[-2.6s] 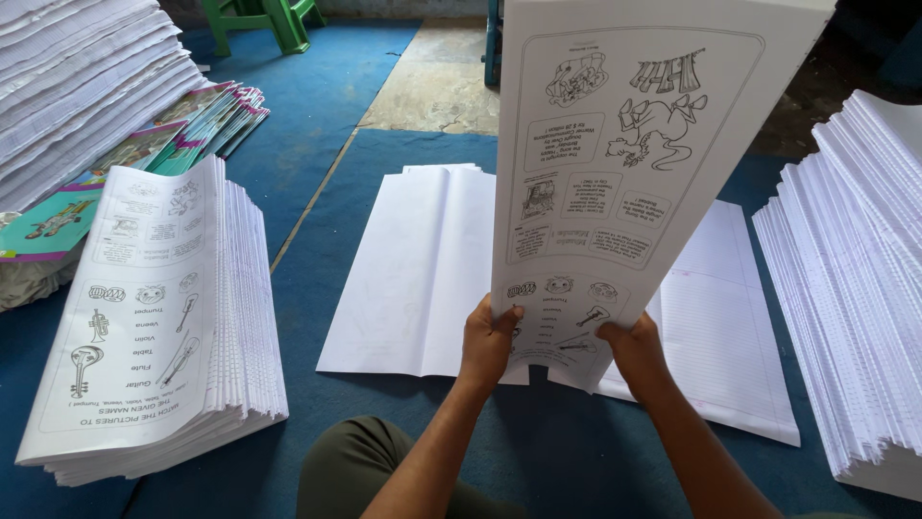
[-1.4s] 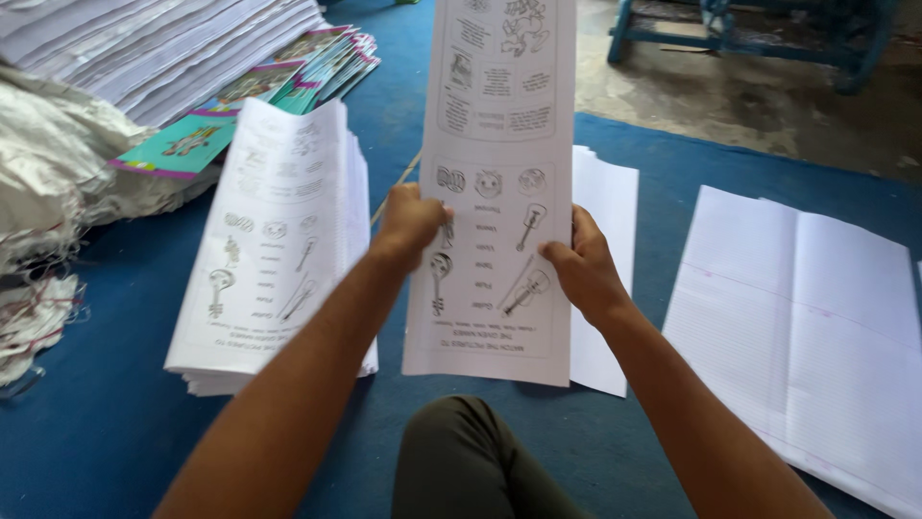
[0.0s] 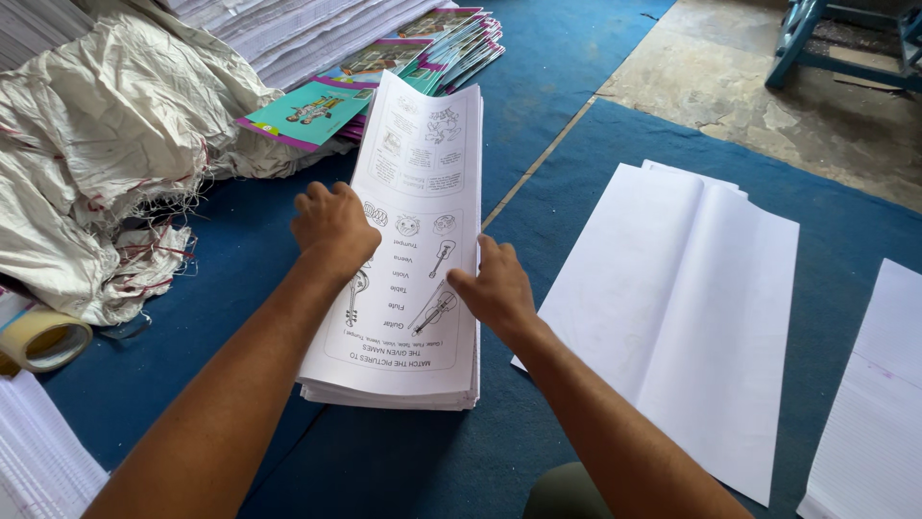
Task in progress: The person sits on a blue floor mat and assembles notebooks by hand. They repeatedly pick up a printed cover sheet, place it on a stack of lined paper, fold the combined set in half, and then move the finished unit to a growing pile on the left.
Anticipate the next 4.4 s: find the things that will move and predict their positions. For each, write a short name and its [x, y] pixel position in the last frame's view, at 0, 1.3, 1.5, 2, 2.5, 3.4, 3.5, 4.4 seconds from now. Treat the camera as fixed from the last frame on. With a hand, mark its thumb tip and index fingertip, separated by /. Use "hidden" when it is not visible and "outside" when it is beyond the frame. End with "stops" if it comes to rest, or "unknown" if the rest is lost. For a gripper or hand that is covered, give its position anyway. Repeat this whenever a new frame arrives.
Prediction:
folded notebook with printed cover: [411, 231] [389, 229] stops
large creased lined sheet: [882, 389] [882, 389] [882, 389] [882, 389] outside stops
left hand: [364, 235]/[335, 201] [587, 260]/[589, 215] [649, 329]/[647, 298] [717, 446]/[710, 433] [712, 455]/[706, 442] [710, 456]/[708, 446] [709, 455]/[708, 445] [755, 442]/[752, 448]
right hand: [455, 275]/[477, 252] [612, 326]/[615, 331] [674, 365]/[684, 372] [759, 498]/[770, 483] [747, 508]/[759, 498] [745, 511]/[755, 496] [743, 506]/[752, 497] [807, 476]/[806, 483]

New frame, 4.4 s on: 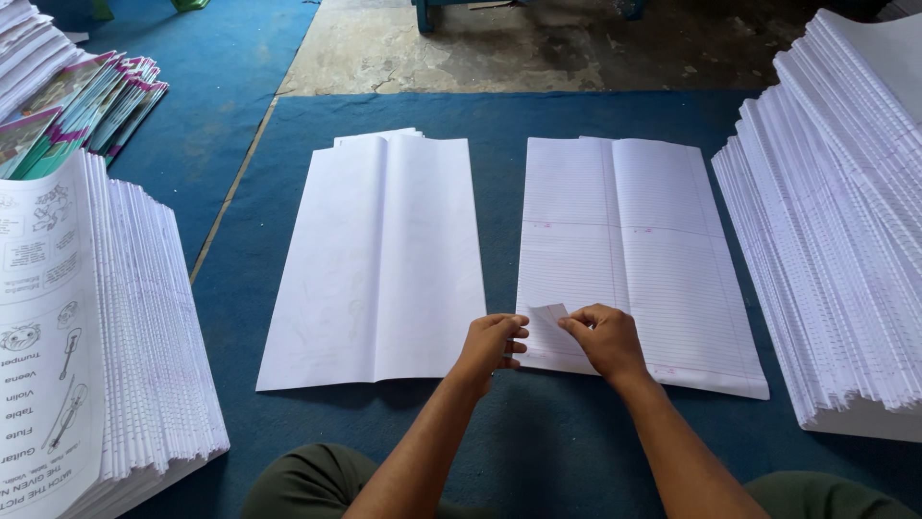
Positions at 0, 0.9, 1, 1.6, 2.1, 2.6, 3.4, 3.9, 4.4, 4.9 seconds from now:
large creased lined sheet: [625, 252] [618, 255] [618, 255] [621, 252] [619, 253] [619, 253] [620, 255] [621, 255] [605, 261] [579, 263]
folded bundle of lined paper: [890, 79] [890, 79] [890, 79] [890, 79] outside outside outside [888, 175] [675, 211] [687, 255]
left hand: [518, 319]/[526, 323] [531, 307]/[527, 315] [529, 309]/[523, 318] [524, 313]/[524, 324] [520, 318]/[519, 328] [519, 320]/[518, 329] [525, 323]/[526, 333] [528, 324]/[528, 336] [527, 330]/[529, 341] [518, 337]/[518, 345]
right hand: [561, 321]/[567, 325] [677, 249]/[697, 245] [731, 225]/[754, 214] [874, 215]/[917, 227] [911, 200]/[920, 230] [880, 229]/[902, 234] [868, 261]/outside [809, 213]/[854, 148] [705, 186]/[711, 160] [714, 261]/[716, 253]

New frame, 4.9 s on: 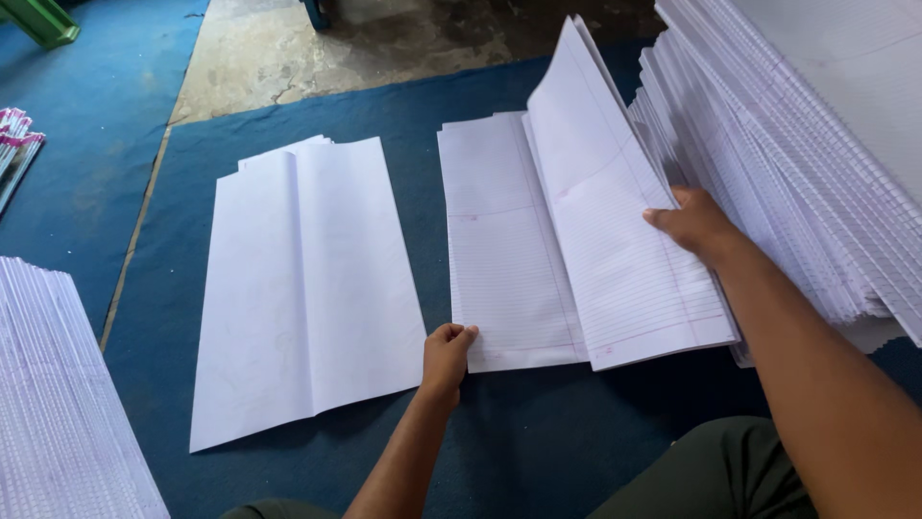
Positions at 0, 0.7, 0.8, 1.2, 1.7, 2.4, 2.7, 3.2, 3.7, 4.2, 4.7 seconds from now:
large creased lined sheet: [511, 245] [507, 246] [508, 245] [506, 245] [505, 241] [519, 229] [567, 220] [577, 234] stops
folded bundle of lined paper: [619, 213] [608, 223] [606, 222] [605, 224] [603, 223] [603, 226] [632, 256] hidden hidden hidden hidden
left hand: [473, 328]/[476, 335] [447, 326]/[451, 335] [448, 327]/[452, 336] [447, 324]/[452, 333] [451, 316]/[458, 325] [523, 283]/[526, 293] [602, 276]/[601, 287] [631, 302]/[628, 314] [535, 316]/[524, 308] [545, 308]/[544, 312] [547, 311]/[547, 313]
right hand: [645, 214]/[648, 206] [635, 219]/[638, 211] [635, 218]/[638, 210] [637, 222]/[640, 214] [633, 223]/[636, 215] [633, 226]/[638, 217] [627, 228]/[629, 221] [627, 211]/[627, 223] [615, 250]/[617, 240] [616, 245]/[613, 236] [606, 249]/[625, 250]

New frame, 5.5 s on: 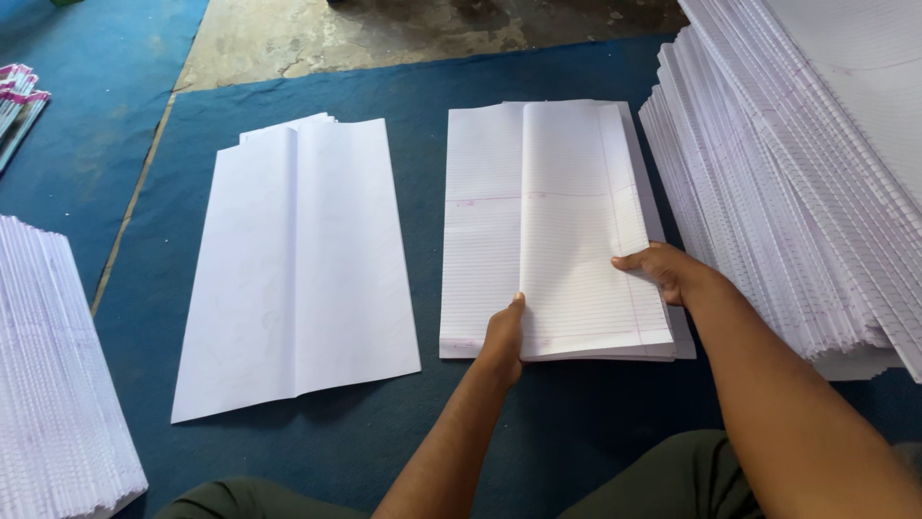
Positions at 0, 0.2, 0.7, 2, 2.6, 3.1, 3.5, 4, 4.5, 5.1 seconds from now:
large creased lined sheet: [583, 225] [587, 221] [535, 198] [420, 248] stops
cover sheet with printed front and blank back: [295, 259] [295, 259] [295, 259] [298, 267] [295, 267] [287, 268] [287, 268] [290, 268] [294, 266] [274, 266]
left hand: [519, 297]/[521, 315] [509, 302]/[519, 313] [333, 314]/[338, 316] [239, 370]/[233, 374] [241, 362]/[240, 369] [255, 350]/[222, 346] [250, 352]/[232, 336] [248, 362]/[228, 351] [245, 357]/[243, 363] [282, 343]/[270, 357]
right hand: [610, 260]/[626, 259] [615, 253]/[634, 246] [570, 235]/[574, 227] [446, 286]/[451, 280] stops

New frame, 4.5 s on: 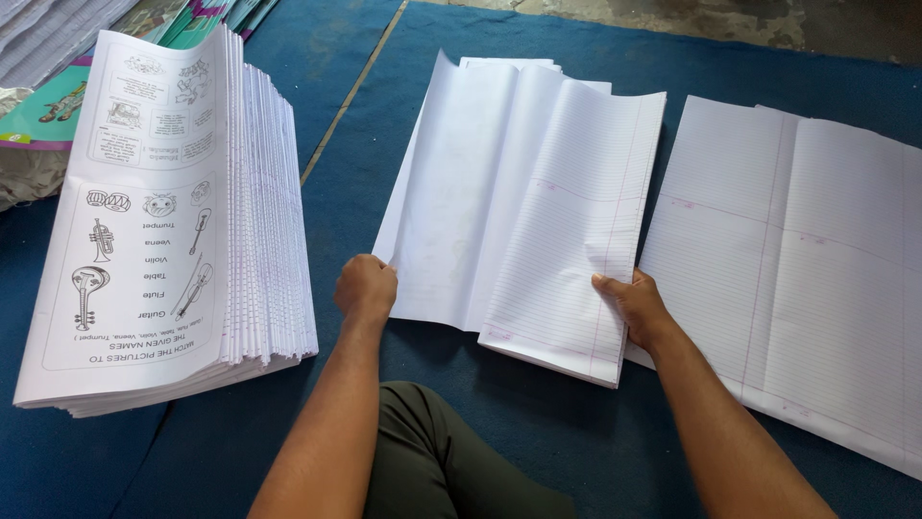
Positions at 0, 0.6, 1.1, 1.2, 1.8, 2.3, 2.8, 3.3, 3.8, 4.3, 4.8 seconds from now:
large creased lined sheet: [582, 231] [582, 229] [583, 229] [584, 229] [598, 214] hidden hidden hidden hidden hidden hidden
cover sheet with printed front and blank back: [483, 203] [478, 199] [484, 175] [494, 170] [528, 186] [552, 194] [559, 193] [560, 193] [559, 195] [554, 200] [550, 206]
left hand: [388, 268]/[383, 272] [426, 268]/[412, 277] [466, 245]/[460, 252] [483, 249]/[476, 259] [500, 220]/[525, 245] [484, 256]/[487, 269] [485, 260]/[492, 266] [487, 263]/[493, 270] [492, 266]/[496, 276] [504, 275]/[504, 278] [501, 269]/[502, 275]
right hand: [594, 277]/[595, 272] [596, 276]/[597, 273] [596, 277]/[597, 272] [596, 275]/[596, 271] [594, 258]/[595, 252] [604, 248]/[599, 241] [607, 243]/[602, 238] [606, 234]/[597, 231] [605, 222]/[591, 228] [591, 230]/[589, 236] [594, 239]/[605, 255]

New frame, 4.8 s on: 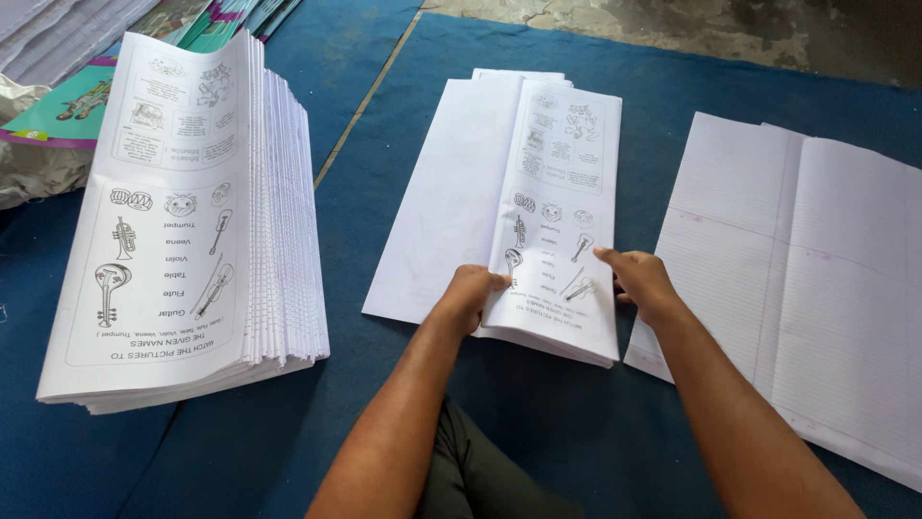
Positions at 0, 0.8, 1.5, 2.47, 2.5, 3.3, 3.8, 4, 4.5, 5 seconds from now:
cover sheet with printed front and blank back: [558, 216] [584, 215] [623, 205] [741, 149] [742, 150] [744, 160] [739, 152] [724, 158] [727, 155] [645, 151]
left hand: [508, 277]/[508, 283] [535, 294]/[529, 298] [547, 221]/[554, 218] [654, 168]/[665, 156] [655, 166]/[665, 154] [629, 214]/[635, 220] [622, 200]/[627, 215] [606, 224]/[609, 227] [595, 254]/[598, 259] [556, 219]/[560, 226]
right hand: [600, 249]/[610, 266] [621, 258]/[630, 245] [668, 280]/[668, 256] [781, 208]/[811, 179] [787, 205]/[816, 176] [751, 228]/[764, 203] [756, 229]/[765, 205] [723, 246]/[729, 228] [689, 282]/[692, 268] [660, 270]/[663, 253]

